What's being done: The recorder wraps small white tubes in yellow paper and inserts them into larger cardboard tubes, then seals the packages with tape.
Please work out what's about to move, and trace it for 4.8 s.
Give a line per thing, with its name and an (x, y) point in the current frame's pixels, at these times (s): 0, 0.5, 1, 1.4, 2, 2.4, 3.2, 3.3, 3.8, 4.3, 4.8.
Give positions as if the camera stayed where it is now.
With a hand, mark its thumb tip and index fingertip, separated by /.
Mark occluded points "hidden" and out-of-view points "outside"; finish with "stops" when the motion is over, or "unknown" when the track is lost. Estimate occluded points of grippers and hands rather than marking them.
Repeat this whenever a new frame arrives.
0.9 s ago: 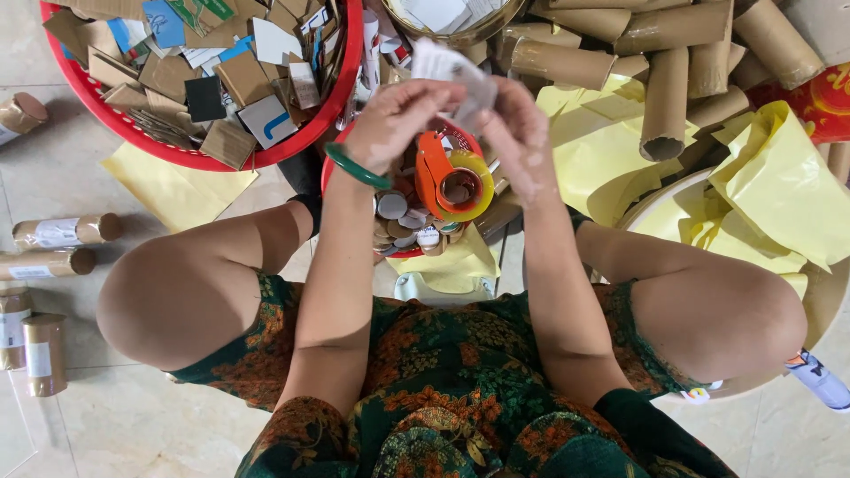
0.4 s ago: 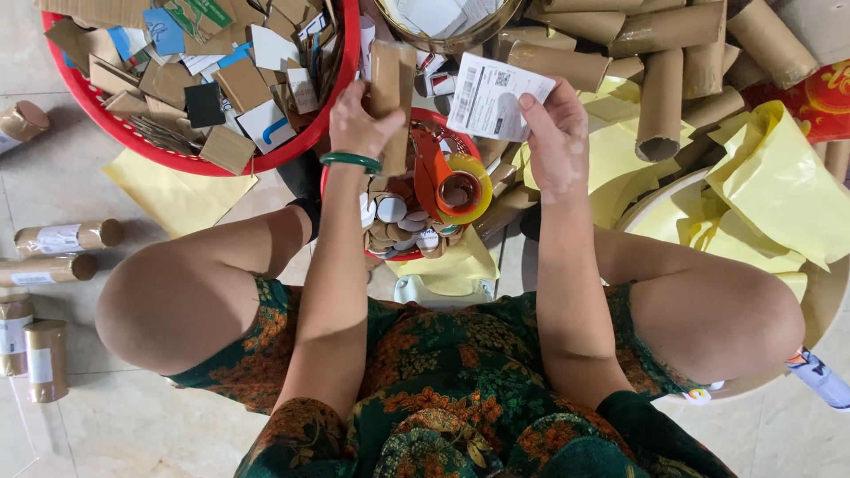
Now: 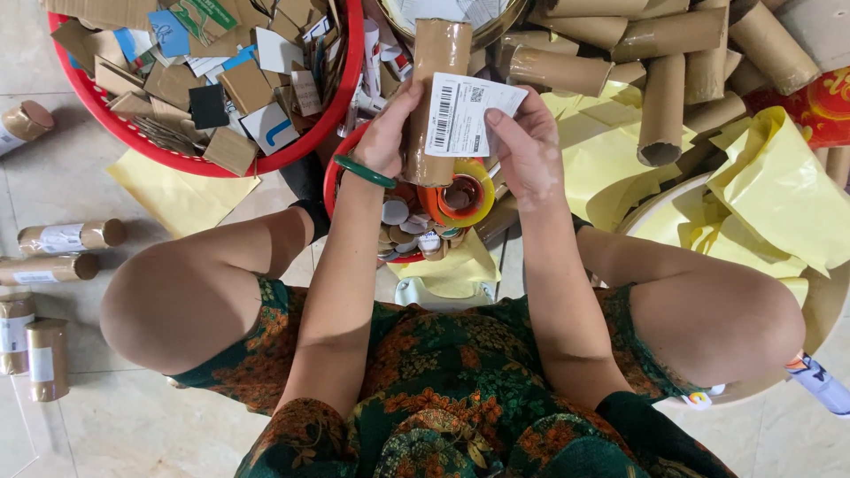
white barcode shipping label: (471, 116) (470, 114) (468, 129) (443, 117) (459, 82) (470, 60) (44, 429) hidden hidden hidden hidden
tape-sealed cardboard tube: (436, 102) (445, 107) (469, 121) (443, 104) (399, 91) (494, 54) (159, 424) stops
open-ended cardboard tube: (559, 70) (559, 70) (559, 70) (559, 70) (559, 70) (559, 70) (559, 70) (559, 70) (493, 91) (400, 95) (403, 81)
orange tape dispenser with tape roll: (456, 194) (456, 194) (456, 194) (456, 194) (456, 194) (456, 194) (456, 194) (456, 194) (456, 194) (440, 201) (525, 143)
left hand: (416, 90)/(438, 72) (447, 116)/(444, 78) (436, 99)/(470, 106) (450, 97)/(443, 65) (338, 77)/(376, 53) (431, 83)/(424, 66) (403, 100)/(412, 94) (399, 98)/(410, 91) (471, 119)/(455, 69) (417, 107)/(381, 66) (421, 92)/(386, 55)
right hand: (492, 115)/(500, 95) (488, 117)/(499, 95) (484, 138)/(504, 61) (456, 146)/(513, 53) (435, 156)/(455, 98) (509, 109)/(511, 96) (571, 103)/(571, 93) (570, 102)/(569, 93) (526, 95)/(523, 91) (461, 200)/(460, 168) (546, 152)/(558, 129)

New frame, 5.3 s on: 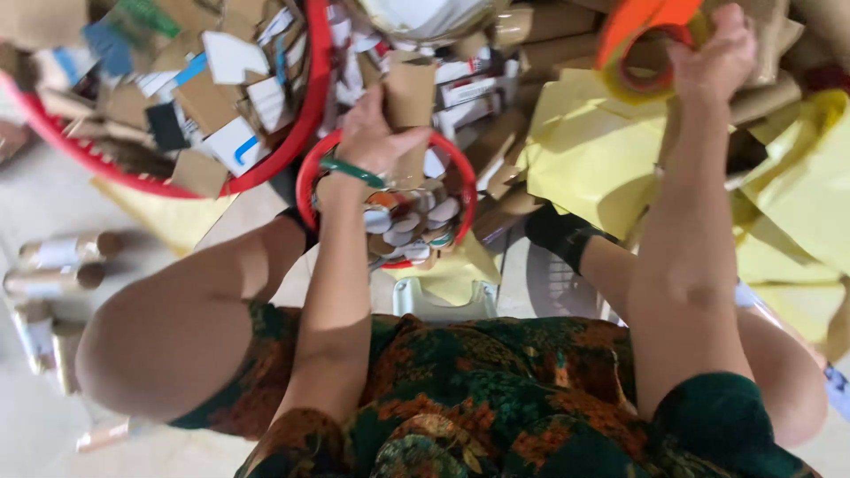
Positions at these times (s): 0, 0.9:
open-ended cardboard tube: (408, 119) (424, 146)
orange tape dispenser with tape roll: (648, 42) (628, 50)
left hand: (426, 129)/(384, 85) (440, 177)/(391, 105)
right hand: (671, 47)/(716, 14) (469, 121)/(462, 106)

